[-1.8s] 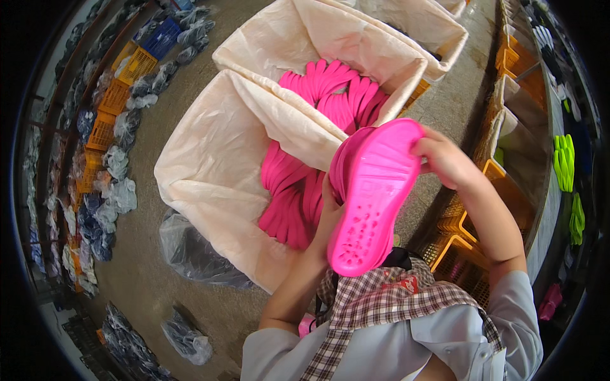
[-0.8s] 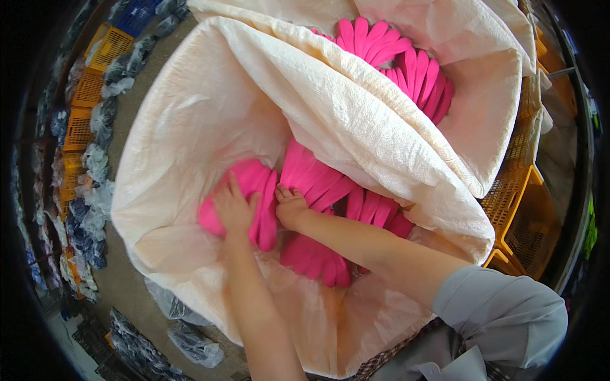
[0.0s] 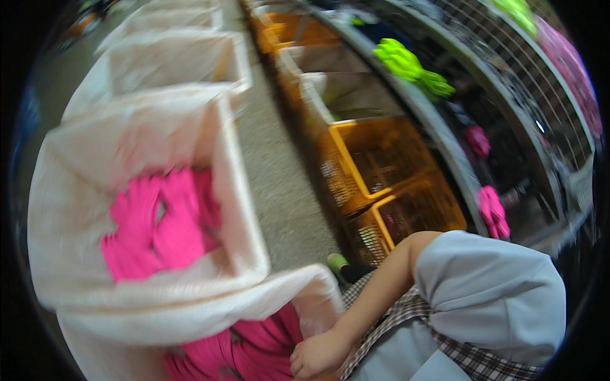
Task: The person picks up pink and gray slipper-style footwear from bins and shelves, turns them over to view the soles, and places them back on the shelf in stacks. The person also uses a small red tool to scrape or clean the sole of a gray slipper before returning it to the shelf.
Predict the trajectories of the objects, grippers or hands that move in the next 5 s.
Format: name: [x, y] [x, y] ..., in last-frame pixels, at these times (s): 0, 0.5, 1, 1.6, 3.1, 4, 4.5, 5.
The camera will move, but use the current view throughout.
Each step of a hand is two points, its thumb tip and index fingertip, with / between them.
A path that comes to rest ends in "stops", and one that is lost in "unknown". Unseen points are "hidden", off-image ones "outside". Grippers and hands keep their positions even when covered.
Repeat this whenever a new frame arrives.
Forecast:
stack of three pink soles: hidden [485, 144] [485, 144] [485, 169] [371, 18] [349, 14] [346, 18] [346, 11]
left hand: [210, 371]/[185, 379] [191, 232]/[135, 217] [339, 117]/[313, 97] [361, 146]/[354, 129] [350, 35]/[345, 39] [321, 27]/[329, 41] [318, 33]/[319, 40] [315, 27]/[321, 35]
right hand: outside [395, 217]/[383, 212] [467, 152]/[470, 152] [479, 184]/[483, 184] [367, 61]/[377, 52] [355, 27]/[345, 39] stops

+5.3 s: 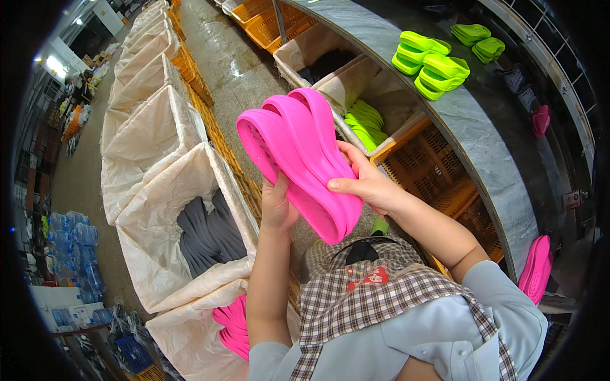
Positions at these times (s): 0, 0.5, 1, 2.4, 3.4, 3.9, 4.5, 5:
stack of three pink soles: [303, 164] [306, 155] [308, 170] [316, 177] [266, 194] [301, 178] [264, 184] [308, 172]
left hand: [281, 172]/[283, 147] [295, 180]/[288, 160] [300, 171]/[299, 148] [298, 185]/[289, 159] [241, 194]/[270, 168] [279, 174]/[291, 166] [256, 170]/[277, 161] [295, 168]/[312, 158]
right hand: [329, 183]/[329, 145] [335, 196]/[336, 134] [342, 171]/[345, 126] [350, 184]/[337, 149] [375, 151]/[345, 143] [338, 177]/[320, 151] [363, 163]/[337, 149] [344, 173]/[330, 147]

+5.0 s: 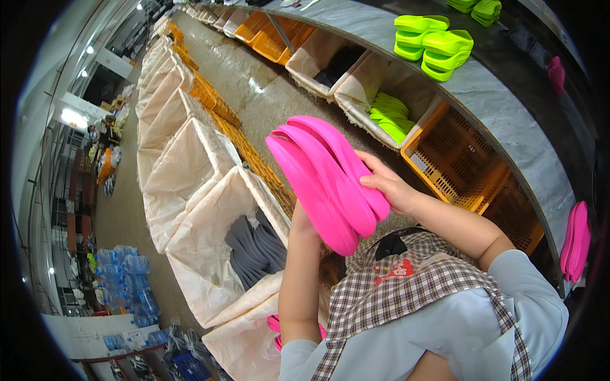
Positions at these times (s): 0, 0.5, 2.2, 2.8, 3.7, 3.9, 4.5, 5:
stack of three pink soles: [329, 181] [406, 155] [555, 182] stops
stack of three pink soles: [556, 74] [556, 74] hidden [576, 118] [340, 124] [332, 139] [329, 149] [329, 153]
left hand: [316, 180]/[331, 166] [396, 137]/[395, 123] [380, 147]/[378, 145] [403, 148]/[401, 143] [312, 134]/[324, 118] [299, 144]/[319, 127] [297, 151]/[321, 133] [299, 149]/[324, 133]
right hand: [360, 177]/[345, 153] [427, 152]/[433, 121] [560, 112]/[562, 110] [592, 142]/[593, 139] [389, 170]/[397, 129] [373, 138]/[368, 113] [353, 140]/[345, 116] [349, 143]/[340, 119]

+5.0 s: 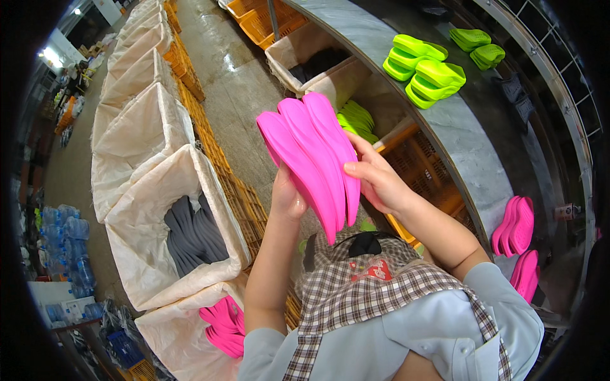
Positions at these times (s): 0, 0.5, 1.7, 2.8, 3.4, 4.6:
stack of three pink soles: [313, 162] [310, 157] [328, 159] [312, 167] [274, 191] [308, 156]
left hand: [282, 152]/[309, 139] [275, 158]/[295, 139] [289, 146]/[284, 134] [289, 171]/[293, 152] [268, 184]/[286, 159] [316, 147]/[341, 137]
right hand: [346, 163]/[336, 132] [352, 174]/[339, 134] [342, 175]/[354, 135] [368, 201]/[361, 171] [400, 160]/[372, 154] [415, 180]/[390, 166]

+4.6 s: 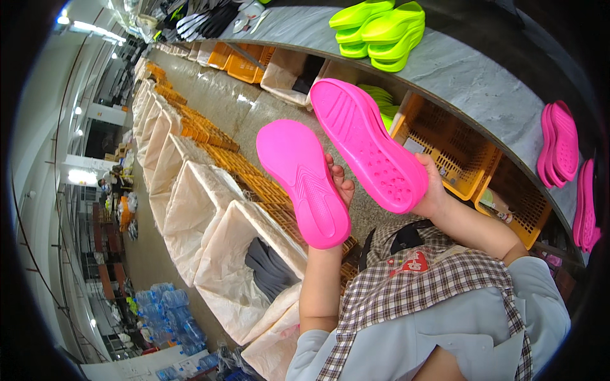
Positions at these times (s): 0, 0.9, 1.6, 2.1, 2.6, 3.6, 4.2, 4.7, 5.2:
stack of three pink soles: [305, 183] [524, 126] [545, 133] [553, 133] [552, 142] stops
stack of three gray soles: [508, 6] [508, 6] [508, 6] [508, 6] [508, 6] [513, 11] [286, 80] [238, 146] [245, 156]
left hand: [303, 176]/[321, 156] [511, 111]/[510, 117] [418, 159]/[417, 156] [379, 237]/[375, 226] [378, 228]/[373, 216] [353, 195]/[346, 189] [288, 138]/[262, 110] [237, 150]/[246, 135] [248, 148]/[267, 134]
right hand: [417, 154]/[386, 153] [515, 178]/[516, 167] [533, 183]/[532, 179] [545, 176]/[541, 172] [487, 41]/[489, 44] [537, 32]/[532, 31] [365, 122]/[356, 74] [261, 150]/[262, 120] [248, 154]/[253, 126]

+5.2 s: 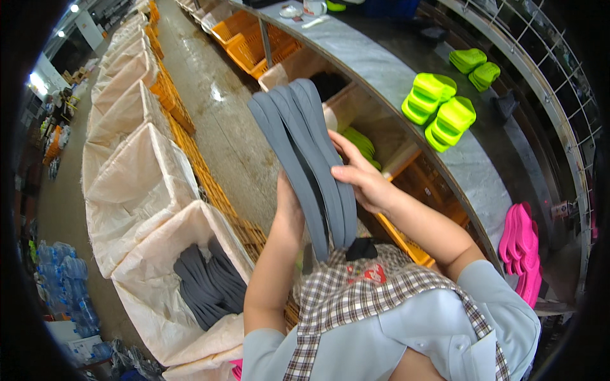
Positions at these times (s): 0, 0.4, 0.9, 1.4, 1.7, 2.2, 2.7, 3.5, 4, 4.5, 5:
stack of three gray soles: [307, 164] [311, 171] [305, 159] [306, 152] [307, 154] [320, 158] [317, 169] [332, 175] [340, 165] [385, 155] [397, 166]
left hand: [292, 152]/[315, 147] [293, 157]/[313, 152] [293, 157]/[290, 147] [305, 163]/[300, 150] [304, 164]/[294, 147] [296, 163]/[298, 145] [301, 166]/[313, 146] [312, 175]/[322, 162] [326, 175]/[300, 146] [331, 177]/[334, 142] [348, 185]/[346, 145]
right hand: [335, 169]/[326, 134] [332, 165]/[326, 142] [327, 183]/[326, 143] [332, 197]/[331, 145] [334, 198]/[332, 147] [344, 193]/[334, 152] [345, 180]/[342, 137] [362, 201]/[352, 161] [376, 187]/[357, 160] [404, 172]/[384, 142] [417, 179]/[394, 150]

